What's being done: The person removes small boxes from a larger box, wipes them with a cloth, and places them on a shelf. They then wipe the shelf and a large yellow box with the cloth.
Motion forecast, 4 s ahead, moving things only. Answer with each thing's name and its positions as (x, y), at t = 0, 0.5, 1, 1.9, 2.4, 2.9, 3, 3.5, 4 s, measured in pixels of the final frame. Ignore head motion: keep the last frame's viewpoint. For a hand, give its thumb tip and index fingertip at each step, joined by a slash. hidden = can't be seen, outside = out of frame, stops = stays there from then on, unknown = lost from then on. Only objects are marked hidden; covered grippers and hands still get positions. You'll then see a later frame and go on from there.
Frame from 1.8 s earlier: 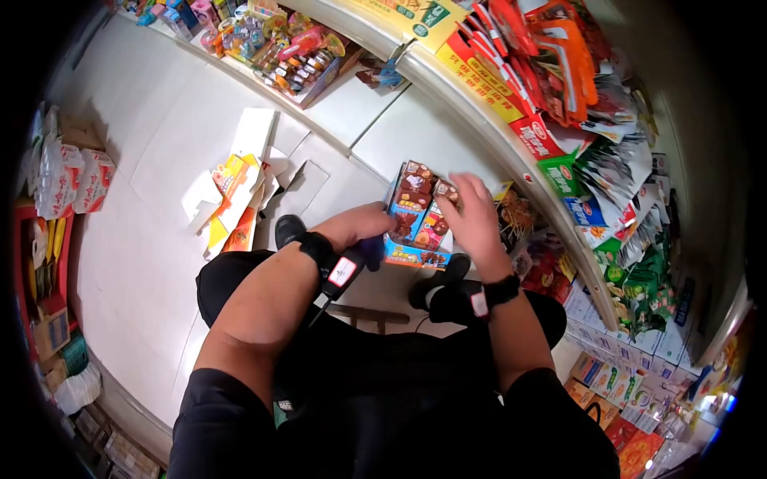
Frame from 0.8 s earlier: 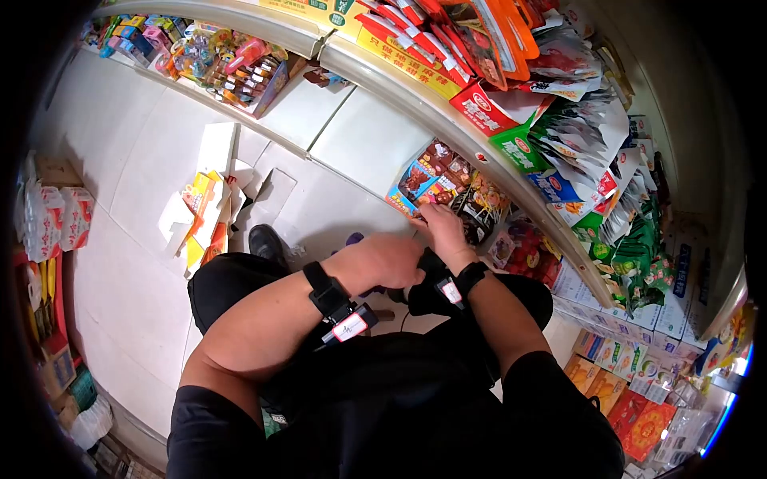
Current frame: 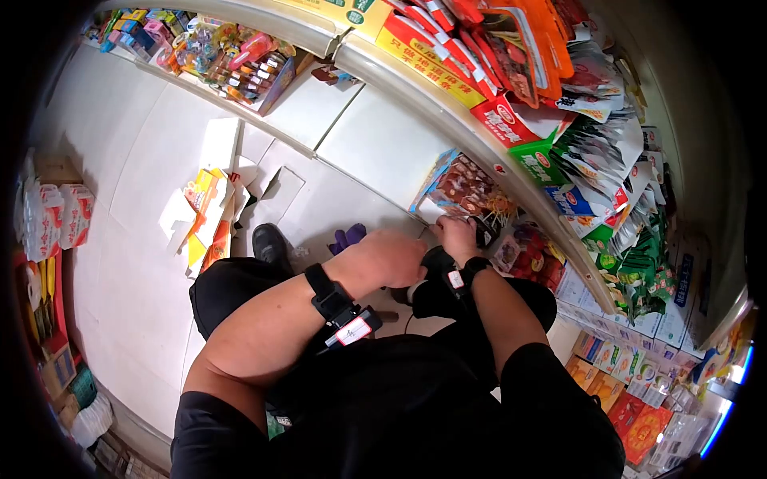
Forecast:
purple cloth: (348, 238) (343, 247) (332, 247) stops
left hand: (423, 270)/(410, 254) (417, 278)/(409, 261) (409, 280)/(401, 265) (409, 278)/(402, 263) (409, 277)/(401, 265) (397, 273)/(394, 270) (397, 272)/(395, 269) (401, 272)/(395, 269) (406, 276)/(398, 261)
right hand: (435, 226)/(440, 223) (432, 236)/(436, 231) (429, 212)/(429, 200) (436, 202)/(438, 183) (424, 221)/(428, 218) (437, 201)/(443, 190) (443, 198)/(449, 185) (445, 191)/(453, 157) (438, 191)/(450, 153)

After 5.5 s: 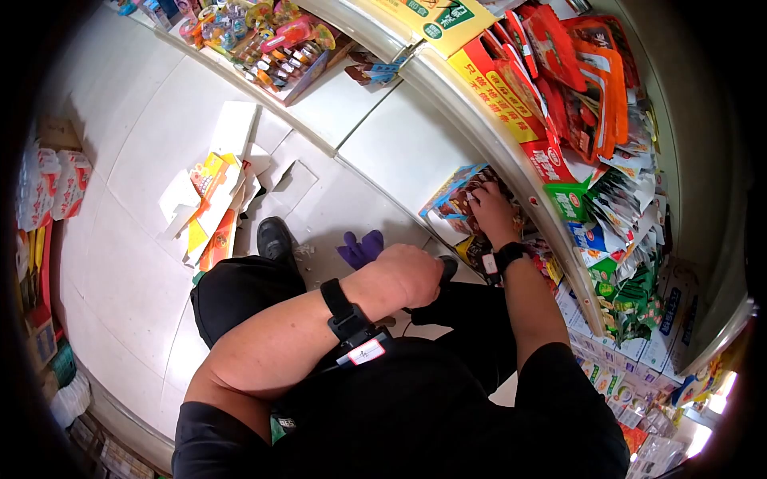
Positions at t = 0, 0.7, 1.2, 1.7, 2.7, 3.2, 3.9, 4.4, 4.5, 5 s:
purple cloth: hidden (361, 249) (364, 248) (364, 247) (362, 255) (336, 258) (326, 249) (296, 185) (308, 200) (413, 390)
bunch of small blue and brown snack boxes: (373, 72) (373, 72) (373, 72) (373, 72) (373, 72) (373, 72) (376, 63) (415, 180) (420, 208) (443, 303)
right hand: (472, 195)/(476, 191) (469, 199)/(477, 194) (443, 250)/(447, 230) (477, 223)/(482, 210) (419, 172)/(415, 162) (361, 90)/(364, 50) (375, 73)/(380, 46) (423, 183)/(421, 144) (441, 214)/(435, 170) (493, 307)/(473, 268)

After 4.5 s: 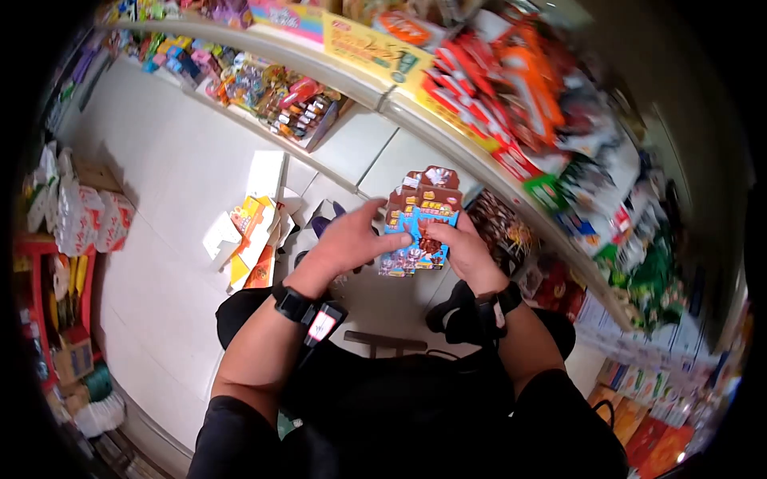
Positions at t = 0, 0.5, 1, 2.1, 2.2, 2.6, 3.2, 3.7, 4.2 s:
purple cloth: (326, 223) (416, 374) (437, 373) (506, 378) (503, 377) (490, 409) (465, 445) (487, 387) (470, 379)
bunch of small blue and brown snack boxes: (419, 223) (436, 294) (444, 301) (437, 358) (437, 360) (437, 355) (449, 353) (442, 369) (434, 353)
left hand: (402, 236)/(381, 201) (450, 330)/(450, 295) (442, 330)/(453, 298) (441, 394)/(427, 368) (441, 395)/(427, 369) (431, 386)/(426, 362) (437, 376)/(440, 356) (435, 404)/(450, 369) (424, 377)/(447, 354)
right hand: (429, 222)/(424, 188) (486, 297)/(465, 264) (439, 366)/(428, 343) (498, 396)/(505, 359) (499, 389)/(505, 359) (495, 413)/(500, 402) (479, 433)/(487, 435) (479, 397)/(477, 346) (454, 381)/(456, 332)

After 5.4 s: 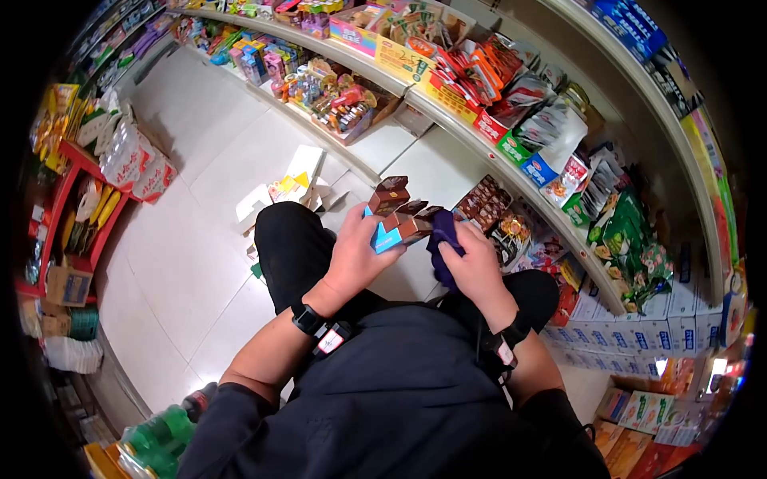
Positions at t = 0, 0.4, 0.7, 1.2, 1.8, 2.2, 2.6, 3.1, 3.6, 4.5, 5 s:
purple cloth: (445, 243) (439, 264) (484, 250) (464, 263) (464, 255) (476, 261) (466, 256) (460, 265) (473, 255) (471, 257) (481, 256)
bunch of small blue and brown snack boxes: (397, 218) (412, 210) (411, 197) (430, 239) (426, 231) (383, 214) (431, 253) (407, 282) (415, 271) (427, 263) (430, 267)
small blue and brown snack box: hidden hidden hidden hidden hidden (454, 240) (455, 253) (445, 270) (458, 263) hidden hidden
left hand: (402, 248)/(390, 216) (408, 242)/(399, 212) (410, 232)/(409, 210) (431, 247)/(442, 229) (417, 234)/(427, 224) (383, 214)/(399, 208) (440, 267)/(425, 232) (411, 285)/(409, 262) (411, 285)/(417, 263) (424, 279)/(419, 254) (422, 280)/(429, 248)
right hand: (444, 245)/(445, 225) (442, 269)/(439, 247) (483, 256)/(486, 226) (463, 259)/(460, 216) (455, 261)/(456, 216) (465, 257)/(469, 223) (434, 271)/(450, 232) (432, 292)/(453, 246) (448, 276)/(466, 247) (452, 276)/(472, 248) (494, 250)/(484, 230)

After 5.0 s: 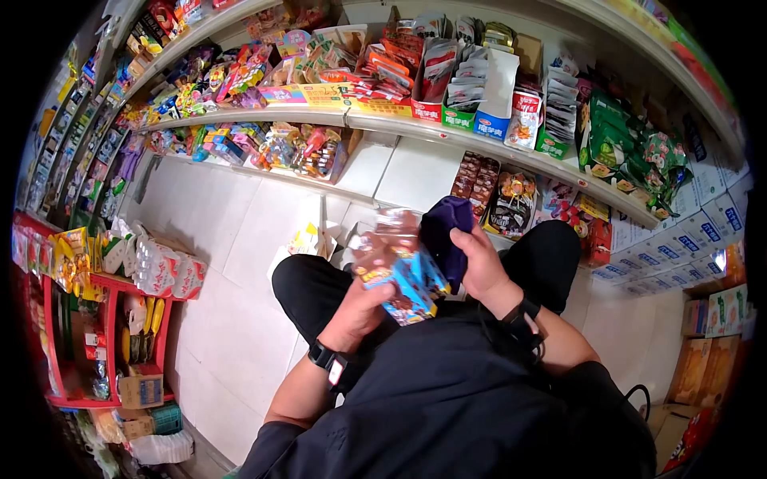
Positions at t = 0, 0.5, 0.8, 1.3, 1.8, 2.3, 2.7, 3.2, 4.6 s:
purple cloth: (446, 237) (454, 255) (452, 256) (435, 263) (432, 267) (427, 258) (433, 261) (422, 250) (382, 241)
bunch of small blue and brown snack boxes: (397, 268) (372, 245) (384, 232) (390, 231) (397, 224) (397, 222) (357, 243) (372, 243) (419, 251)
left hand: (386, 284)/(396, 251) (392, 267)/(381, 241) (393, 263)/(378, 230) (391, 261)/(384, 235) (397, 261)/(390, 230) (399, 266)/(391, 233) (359, 255)/(361, 230) (359, 250)/(379, 231) (416, 251)/(424, 249)
right hand: (454, 226)/(440, 211) (455, 246)/(443, 230) (423, 278)/(414, 240) (411, 277)/(399, 256) (415, 282)/(398, 259) (415, 273)/(401, 250) (433, 254)/(425, 249) (398, 286)/(386, 270) (464, 182)/(465, 177)

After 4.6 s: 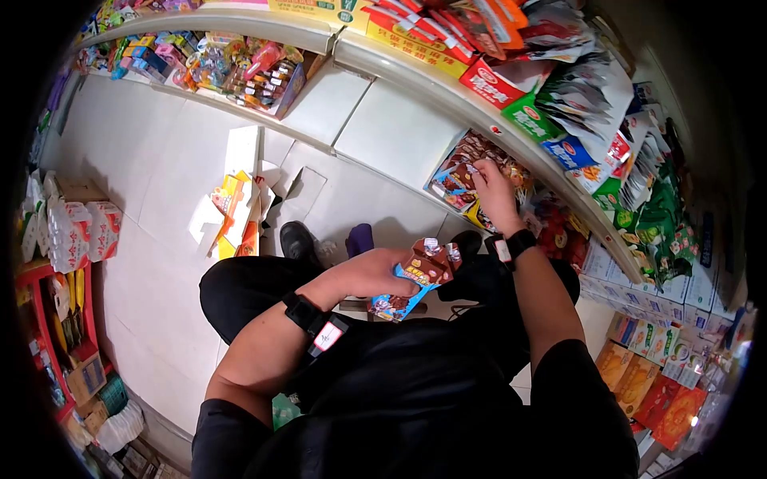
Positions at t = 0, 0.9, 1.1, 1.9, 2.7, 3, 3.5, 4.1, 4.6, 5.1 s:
bunch of small blue and brown snack boxes: (415, 279) (414, 259) (407, 245) (406, 262) (411, 263) (430, 247) (448, 182) stops
small blue and brown snack box: hidden (444, 241) (454, 238) (478, 188) hidden hidden hidden hidden hidden hidden
left hand: (414, 287)/(417, 271) (421, 262)/(421, 244) (418, 252)/(417, 241) (413, 273)/(413, 260) (418, 267)/(406, 262) (416, 258)/(400, 255) (409, 263)/(400, 252) (408, 267)/(401, 260) (410, 271)/(403, 259) (411, 273)/(406, 261)
right hand: (475, 171)/(477, 164) (455, 224)/(448, 229) (482, 214)/(474, 218) (485, 179)/(487, 173) (449, 216)/(442, 207) (449, 228)/(443, 222) (449, 178)/(456, 167) (450, 183)/(458, 172) (452, 181)/(461, 174) (450, 173)/(459, 166)

